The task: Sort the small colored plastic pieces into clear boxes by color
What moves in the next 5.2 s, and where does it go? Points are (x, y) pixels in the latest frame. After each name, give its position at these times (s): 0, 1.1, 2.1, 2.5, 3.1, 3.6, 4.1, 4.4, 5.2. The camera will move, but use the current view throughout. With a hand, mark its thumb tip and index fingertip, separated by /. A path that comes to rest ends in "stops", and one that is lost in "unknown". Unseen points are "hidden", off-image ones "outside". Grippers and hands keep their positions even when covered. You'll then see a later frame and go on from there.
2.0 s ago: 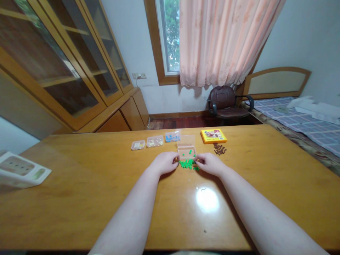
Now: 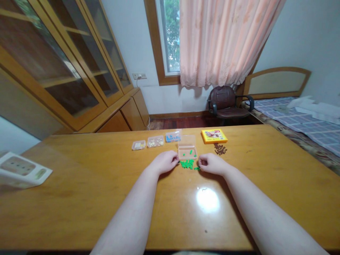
left hand: (178, 161)/(177, 162) (179, 164)/(179, 165) (179, 159)/(178, 160) (178, 166)/(177, 165) (179, 153)/(181, 153) (183, 163)/(185, 162) (182, 164)/(182, 165) (180, 163)/(180, 163) (180, 164)/(179, 164)
right hand: (201, 166)/(201, 168) (200, 167)/(199, 169) (197, 159)/(200, 162) (198, 158)/(199, 162) (202, 162)/(201, 163) (200, 161)/(200, 163) (201, 164)/(202, 167) (200, 163)/(200, 166) (194, 165)/(191, 164)

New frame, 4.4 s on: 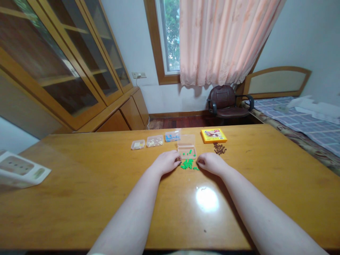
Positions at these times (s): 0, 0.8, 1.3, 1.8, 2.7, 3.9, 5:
small green plastic piece: hidden hidden (189, 176) (189, 176) (189, 176) (189, 176) (186, 154)
left hand: (179, 163)/(180, 163) (179, 163)/(179, 164) (181, 164)/(181, 163) (179, 167)/(180, 167) (187, 168)/(189, 166) (190, 179)/(190, 176) (186, 156)/(188, 154)
right hand: (200, 163)/(199, 165) (193, 165)/(190, 164) (191, 167)/(192, 169) (193, 167)/(192, 168) (191, 168)/(191, 169) (202, 155)/(207, 160) (204, 149)/(203, 156)

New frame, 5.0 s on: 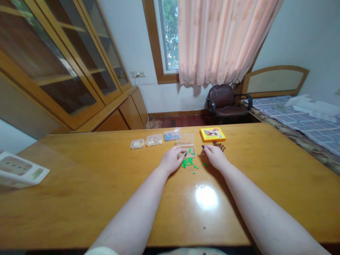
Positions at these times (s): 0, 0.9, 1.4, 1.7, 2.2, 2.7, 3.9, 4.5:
small green plastic piece: (205, 164) (205, 164) (205, 164) (205, 164) (205, 164) (204, 165) (196, 163) hidden
left hand: (185, 155)/(187, 153) (192, 168)/(194, 168) (184, 155)/(186, 152) (183, 154)/(186, 152) (185, 156)/(188, 154) (183, 161)/(182, 163) (181, 162)/(182, 162) (182, 166)/(182, 166)
right hand: (204, 148)/(203, 155) (201, 149)/(201, 155) (207, 145)/(204, 148) (203, 147)/(200, 151) (205, 146)/(208, 155) (206, 166)/(207, 166) (198, 164)/(195, 161) (197, 164)/(197, 165)

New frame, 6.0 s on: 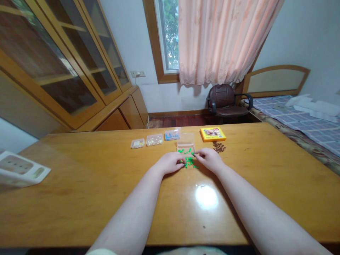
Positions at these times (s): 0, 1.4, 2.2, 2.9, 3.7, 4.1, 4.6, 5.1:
left hand: (183, 165)/(186, 165) (184, 166)/(185, 165) (186, 167)/(185, 168) (182, 152)/(182, 151) (188, 164)/(191, 162) (188, 165)/(192, 164) (186, 161)/(188, 161) (187, 163)/(188, 163)
right hand: (195, 156)/(193, 156) (188, 169)/(186, 171) (197, 151)/(195, 149) (195, 164)/(194, 164) (196, 153)/(194, 151) (194, 160)/(195, 162) (193, 164)/(190, 165) (192, 163)/(190, 163)

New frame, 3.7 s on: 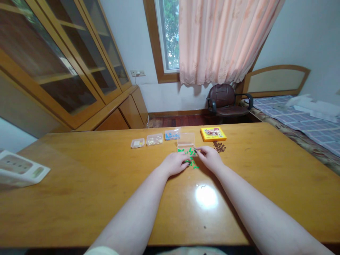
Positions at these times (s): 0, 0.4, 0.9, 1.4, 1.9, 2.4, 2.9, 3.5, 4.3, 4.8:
left hand: (188, 164)/(192, 162) (189, 165)/(192, 163) (187, 161)/(189, 161) (187, 162)/(189, 163) (187, 166)/(189, 165) (187, 165)/(188, 164) (182, 151)/(183, 149) (189, 163)/(189, 159) (181, 151)/(181, 149) (184, 154)/(187, 152)
right hand: (197, 152)/(195, 151) (195, 160)/(195, 162) (193, 164)/(190, 165) (193, 162)/(190, 163) (194, 168)/(192, 168) (193, 166)/(191, 168) (192, 165)/(193, 167) (191, 161)/(191, 164) (197, 161)/(195, 161) (196, 163)/(194, 163)

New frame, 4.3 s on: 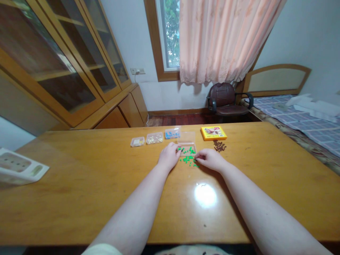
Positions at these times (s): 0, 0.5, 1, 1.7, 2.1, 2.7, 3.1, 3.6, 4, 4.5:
left hand: (181, 150)/(181, 148) (184, 153)/(187, 151) (185, 153)/(187, 151) (189, 167)/(192, 167) (190, 165)/(188, 166) (188, 161)/(189, 159) (189, 163)/(189, 163) (189, 163)/(189, 163) (182, 151)/(183, 150) (179, 159)/(180, 158)
right hand: (197, 160)/(195, 160) (196, 162)/(194, 162) (195, 162)/(194, 163) (196, 153)/(194, 152) (197, 161)/(196, 160) (196, 162)/(195, 163) (194, 161)/(195, 163) (197, 153)/(196, 154) (197, 165)/(197, 166) (196, 162)/(196, 164)

